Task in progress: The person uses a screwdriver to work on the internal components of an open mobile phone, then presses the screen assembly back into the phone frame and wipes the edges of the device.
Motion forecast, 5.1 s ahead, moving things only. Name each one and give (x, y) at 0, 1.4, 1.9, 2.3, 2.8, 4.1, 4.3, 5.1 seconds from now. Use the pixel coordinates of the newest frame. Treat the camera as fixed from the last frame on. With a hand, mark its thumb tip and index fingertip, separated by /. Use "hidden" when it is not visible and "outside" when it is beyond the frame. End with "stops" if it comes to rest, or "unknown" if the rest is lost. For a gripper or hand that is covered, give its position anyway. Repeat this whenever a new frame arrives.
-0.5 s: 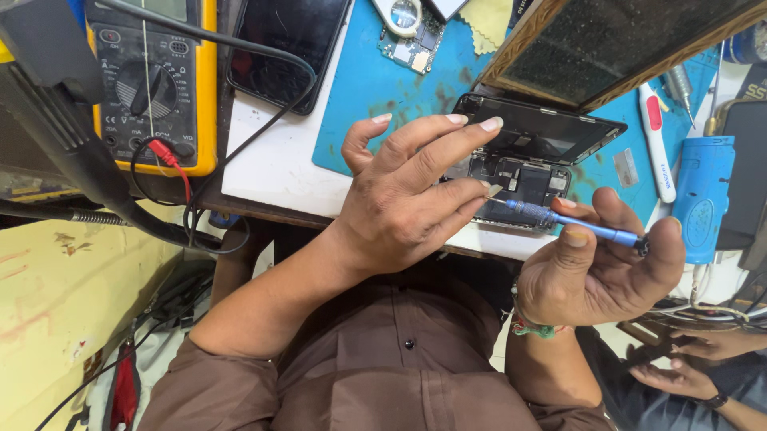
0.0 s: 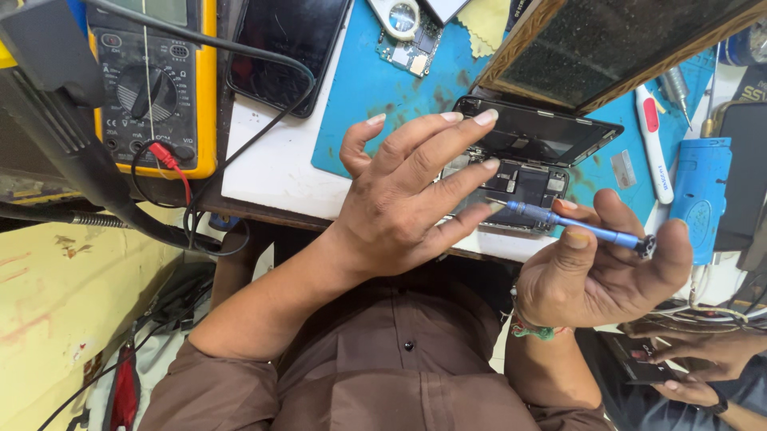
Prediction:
blue precision screwdriver: (575, 224) (551, 200) (545, 202) (545, 200) (541, 197) (538, 189) (542, 179) (681, 105)
black smartphone with detachable screen: (527, 172) (511, 172) (509, 173) (506, 173) (506, 173) (505, 175) (507, 174) (523, 198)
left hand: (485, 208)/(485, 173) (432, 177)/(443, 144) (430, 176)/(443, 145) (428, 175)/(440, 143) (428, 175)/(439, 143) (426, 176)/(437, 140) (426, 175)/(437, 139) (452, 167)/(452, 103)
right hand: (584, 230)/(676, 233) (543, 207)/(615, 205) (534, 204)/(594, 201) (536, 198)/(583, 197) (536, 194)/(571, 192) (524, 189)/(574, 183) (525, 179)/(582, 171) (641, 166)/(686, 132)

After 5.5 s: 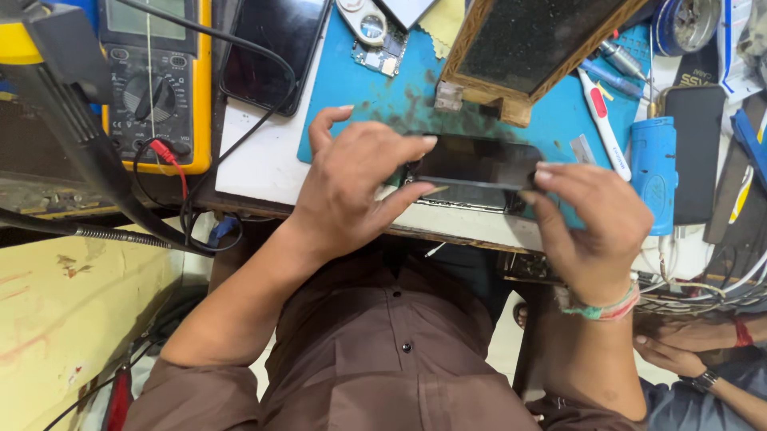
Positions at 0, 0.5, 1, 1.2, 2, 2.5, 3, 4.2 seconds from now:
black smartphone with detachable screen: (472, 171) (471, 175) (464, 190) (450, 257) (455, 331) (446, 330) (434, 319) (430, 300)
left hand: (430, 188)/(430, 141) (420, 224)/(417, 192) (403, 261)/(369, 189) (426, 311)/(418, 172) (414, 384)/(454, 276) (408, 388)/(451, 279) (432, 370)/(444, 265) (416, 285)/(426, 269)
right hand: (531, 189)/(544, 175) (464, 218)/(475, 155) (450, 230)/(470, 167) (437, 294)/(464, 229) (434, 366)/(456, 304) (420, 363)/(448, 308) (415, 328)/(444, 296) (447, 313)/(461, 290)

